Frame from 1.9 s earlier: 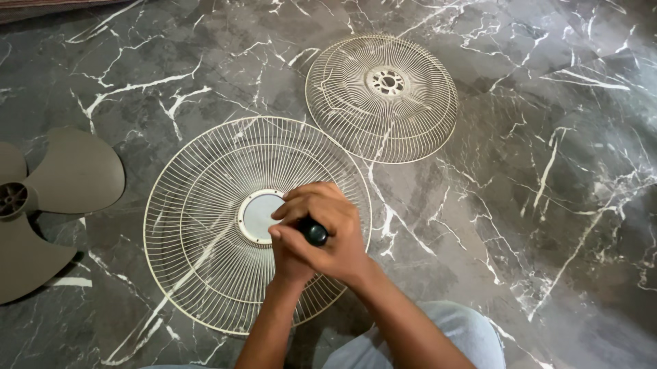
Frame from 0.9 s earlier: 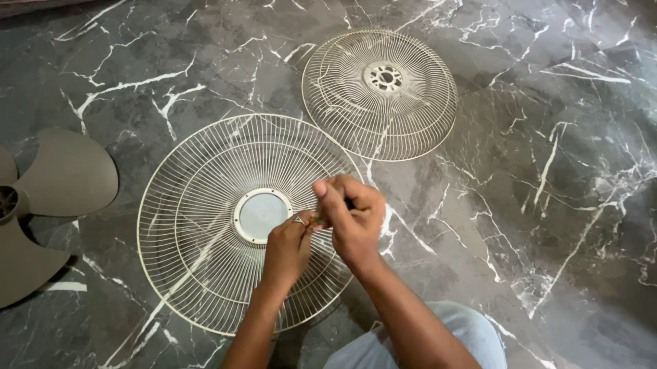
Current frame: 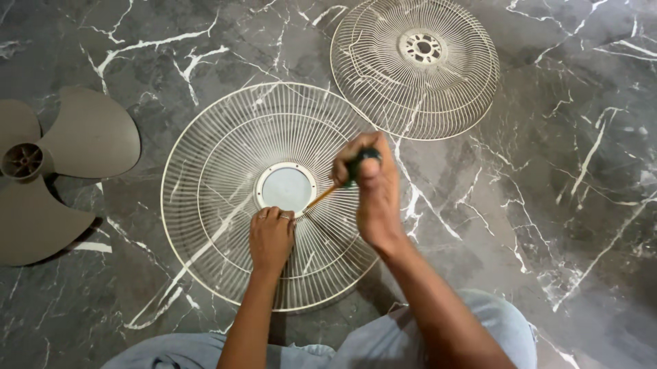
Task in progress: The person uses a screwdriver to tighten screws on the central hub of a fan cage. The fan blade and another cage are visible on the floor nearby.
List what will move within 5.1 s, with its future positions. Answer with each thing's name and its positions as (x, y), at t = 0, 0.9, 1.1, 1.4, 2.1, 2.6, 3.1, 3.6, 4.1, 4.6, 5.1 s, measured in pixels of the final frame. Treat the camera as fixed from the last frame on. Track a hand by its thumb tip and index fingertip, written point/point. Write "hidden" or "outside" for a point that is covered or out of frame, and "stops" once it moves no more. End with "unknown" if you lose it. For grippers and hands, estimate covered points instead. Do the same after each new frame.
green-handled screwdriver: (347, 178) (345, 196) (352, 197) (333, 177) (346, 188) (334, 193) (336, 177) (325, 173) (354, 179) (331, 185) (348, 184)
right hand: (367, 159)/(347, 165) (329, 195)/(337, 196) (350, 172)/(351, 184) (347, 160)/(339, 155) (325, 170)/(330, 174) (313, 194)/(331, 184) (311, 176)/(310, 169) (313, 182)/(308, 167) (330, 166)/(339, 147) (349, 178)/(334, 159) (329, 176)/(343, 171)

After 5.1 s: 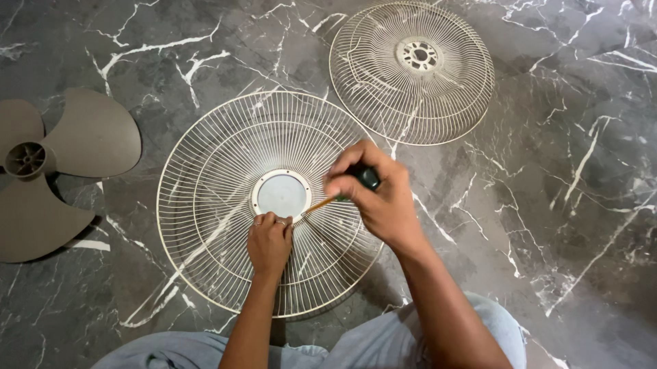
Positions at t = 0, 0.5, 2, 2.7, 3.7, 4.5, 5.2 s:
green-handled screwdriver: (349, 188) (344, 179) (329, 205) (314, 201) (323, 195) (325, 201) (333, 199)
right hand: (330, 179)/(344, 176) (359, 154)/(350, 139) (301, 203)/(332, 195) (307, 214)/(295, 188) (321, 201)/(307, 173) (300, 222)/(300, 191) (299, 203)/(337, 189)

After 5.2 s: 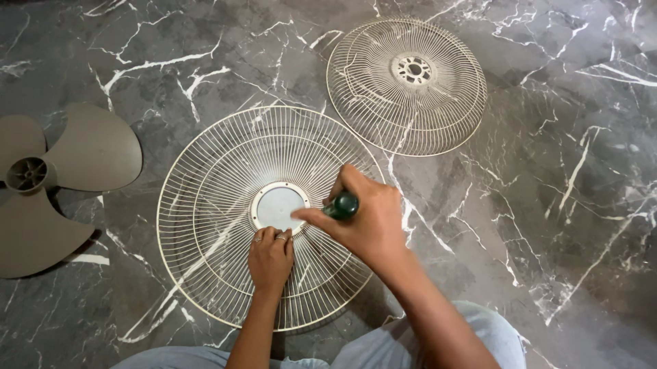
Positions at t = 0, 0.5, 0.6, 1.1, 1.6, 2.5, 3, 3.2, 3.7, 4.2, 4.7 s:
green-handled screwdriver: (334, 210) (329, 197) (324, 197) (311, 217) (341, 206) (338, 203) (314, 221) (324, 208) (332, 210) (345, 199) (311, 228)
right hand: (300, 215)/(337, 201) (327, 208)/(310, 184) (341, 194)/(305, 182) (310, 235)/(310, 209) (320, 192)/(328, 189) (319, 182)/(344, 185) (304, 240)/(287, 208) (315, 225)/(315, 198) (301, 219)/(308, 203) (332, 188)/(349, 181) (295, 239)/(285, 216)

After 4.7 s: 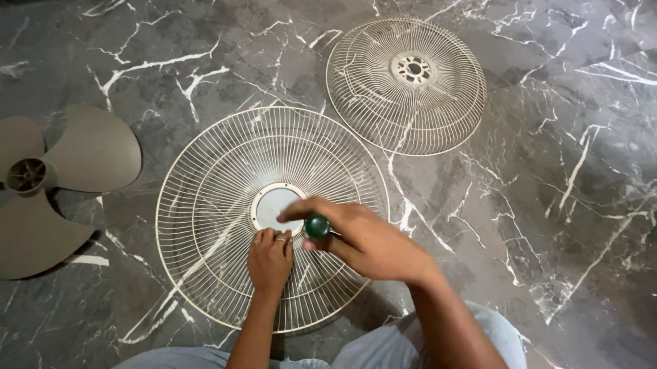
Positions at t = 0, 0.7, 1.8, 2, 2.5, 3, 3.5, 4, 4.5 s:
green-handled screwdriver: (315, 227) (374, 185) (391, 183) (390, 182) (386, 182) (380, 184) (377, 182) (374, 184) (369, 187)
left hand: (290, 240)/(288, 233) (289, 241)/(287, 232) (296, 241)/(295, 239) (293, 251)/(291, 242) (276, 255)/(273, 247) (298, 254)/(287, 235) (313, 220)/(310, 212) (313, 229)/(313, 221) (311, 228)/(311, 220)
right hand: (300, 237)/(289, 214) (373, 153)/(379, 166) (379, 160)/(385, 168) (375, 160)/(380, 167) (373, 162)/(379, 169) (367, 163)/(373, 169) (365, 163)/(372, 168) (361, 166)/(368, 169) (353, 170)/(360, 173)

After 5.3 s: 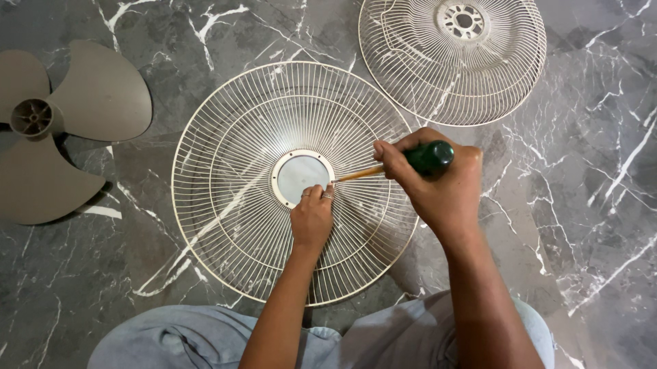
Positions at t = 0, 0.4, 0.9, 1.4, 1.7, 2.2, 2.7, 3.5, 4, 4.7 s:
green-handled screwdriver: (400, 165) (399, 165) (404, 164) (399, 165) (399, 165) (398, 167) (396, 160) (377, 173) hidden hidden
left hand: (325, 195)/(328, 185) (325, 195)/(328, 184) (327, 195)/(327, 187) (329, 194)/(327, 190) (329, 194)/(327, 191) (328, 194)/(327, 189) (327, 194)/(326, 187) (400, 167)/(386, 119) (398, 99)/(402, 78) (428, 196)/(471, 191)
right hand: (379, 147)/(391, 149) (380, 147)/(390, 149) (385, 144)/(394, 147) (380, 145)/(392, 149) (380, 146)/(390, 150) (376, 150)/(387, 153) (369, 152)/(380, 157) (342, 159)/(358, 159) (334, 174)/(353, 125) (587, 146)/(455, 105)

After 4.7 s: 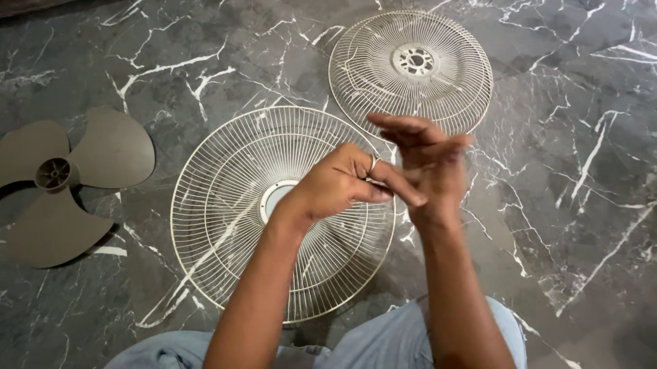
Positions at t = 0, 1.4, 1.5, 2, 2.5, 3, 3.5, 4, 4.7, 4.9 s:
green-handled screwdriver: hidden hidden hidden (258, 256) (324, 300) (293, 289) (326, 245) (414, 186) (410, 187) (424, 181)
large wire fan cage with solid hub: (284, 209) (284, 209) (284, 209) (284, 209) (294, 204) (290, 201) (290, 203) (300, 201) (307, 205) (309, 198)
left hand: (382, 200)/(413, 190) (343, 210)/(358, 181) (339, 216)/(349, 191) (228, 272)/(237, 287) (367, 361)/(358, 355) (331, 346)/(315, 343) (327, 309)/(311, 277) (322, 317)/(306, 291) (333, 320)/(338, 289) (331, 305)/(337, 289)
right hand: (471, 141)/(387, 126) (331, 219)/(296, 198) (329, 220)/(294, 197) (352, 181)/(347, 180) (302, 275)/(321, 271) (299, 266)/(292, 252) (308, 238)/(317, 227) (381, 173)/(382, 188) (380, 174)/(384, 184) (406, 165)/(405, 170)

